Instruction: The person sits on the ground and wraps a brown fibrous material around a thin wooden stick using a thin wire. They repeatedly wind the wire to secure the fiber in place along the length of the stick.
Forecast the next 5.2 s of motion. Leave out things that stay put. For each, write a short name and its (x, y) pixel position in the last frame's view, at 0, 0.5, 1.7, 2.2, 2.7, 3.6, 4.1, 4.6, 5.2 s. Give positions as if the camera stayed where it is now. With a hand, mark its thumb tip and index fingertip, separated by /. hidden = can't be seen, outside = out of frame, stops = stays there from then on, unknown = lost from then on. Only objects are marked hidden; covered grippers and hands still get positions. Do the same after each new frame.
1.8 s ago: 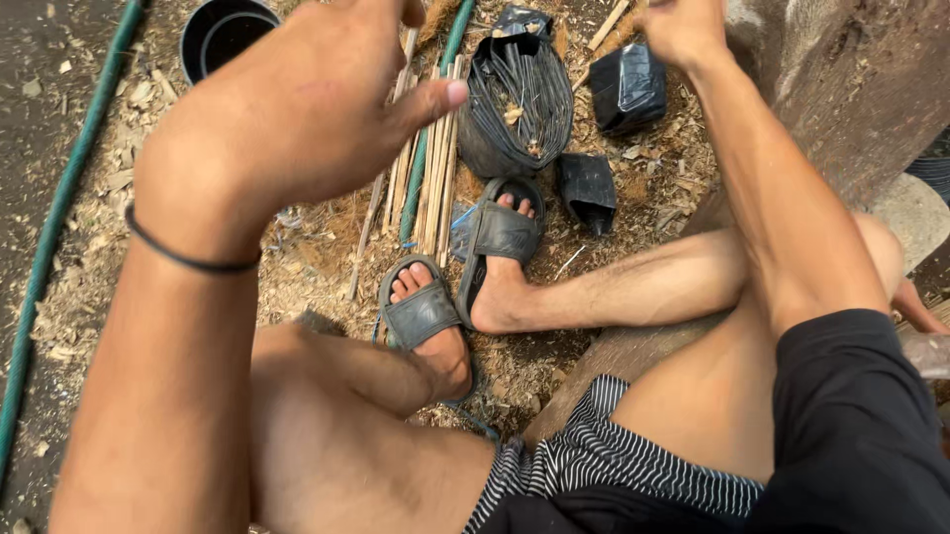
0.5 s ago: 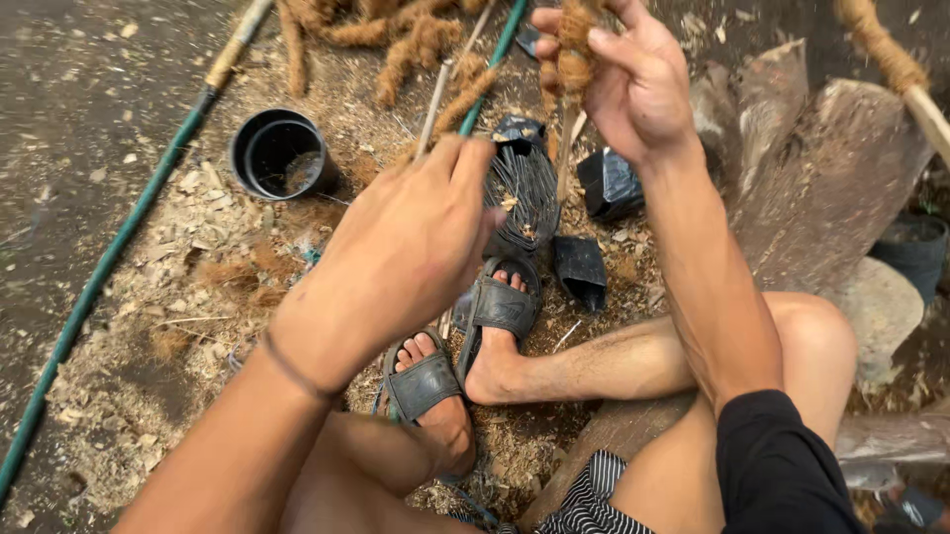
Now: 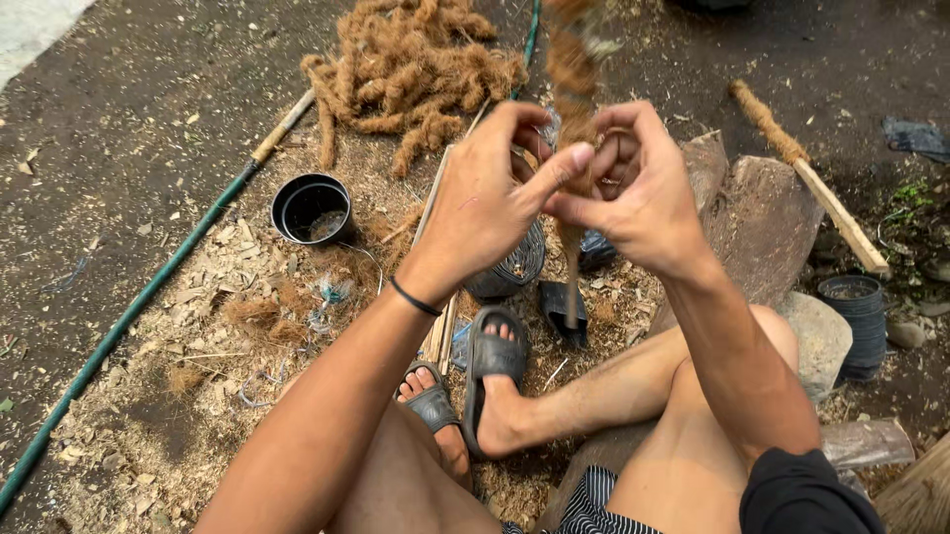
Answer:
wooden stick wrapped in brown fiber: (572, 104) (506, 112) (592, 121) (604, 144) (610, 176) (611, 176) (624, 170) (628, 169) (603, 181)
left hand: (581, 156)/(543, 117) (506, 109)/(491, 138) (451, 187)/(435, 137) (581, 273)/(583, 257) (604, 289)/(606, 262) (615, 271)/(603, 259) (606, 280)/(605, 273) (591, 269)/(590, 261) (585, 255)/(583, 245)
right hand: (551, 201)/(587, 129) (586, 235)/(557, 217) (639, 261)/(630, 236) (628, 289)/(630, 247) (615, 300)/(624, 268) (621, 298)/(634, 266) (638, 295)/(607, 271) (659, 298)/(607, 290) (655, 296)/(604, 303)

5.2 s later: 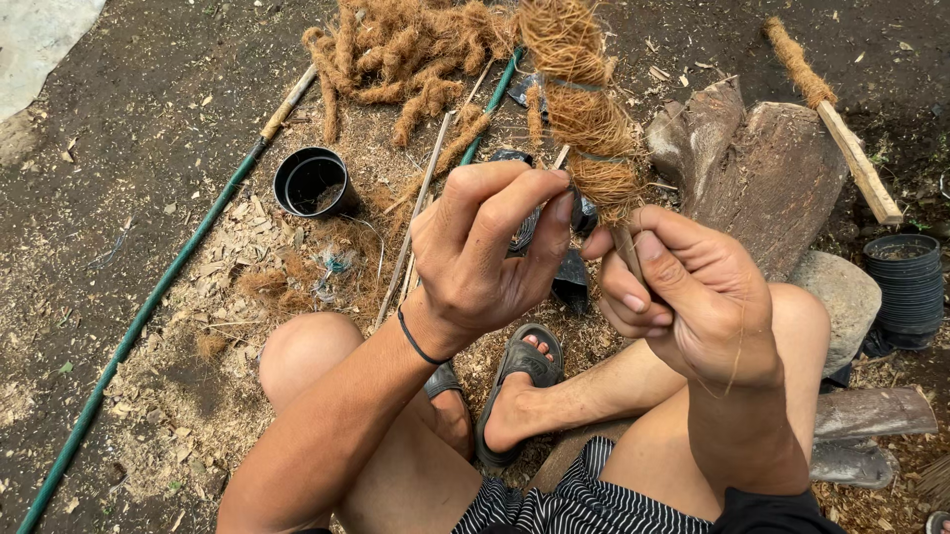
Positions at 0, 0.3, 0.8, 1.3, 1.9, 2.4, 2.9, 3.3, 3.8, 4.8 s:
wooden stick wrapped in brown fiber: (588, 116) (587, 113) (598, 105) (593, 108) (560, 141) (580, 162) (575, 179) (574, 176) (565, 185) (583, 175)
left hand: (566, 189)/(556, 171) (577, 202)/(563, 186) (593, 210)/(587, 194) (595, 212)/(583, 199) (603, 249)/(577, 228) (621, 317)/(626, 320) (626, 328)/(592, 287) (630, 323)/(593, 291) (620, 334)/(595, 304) (614, 364)/(605, 300)
right hand: (653, 234)/(600, 247) (657, 236)/(604, 251) (659, 235)/(619, 252) (657, 236)/(612, 257) (667, 266)/(629, 302) (691, 311)/(644, 357) (691, 329)/(634, 370) (691, 320)/(635, 364) (689, 325)/(647, 376) (700, 320)/(657, 371)

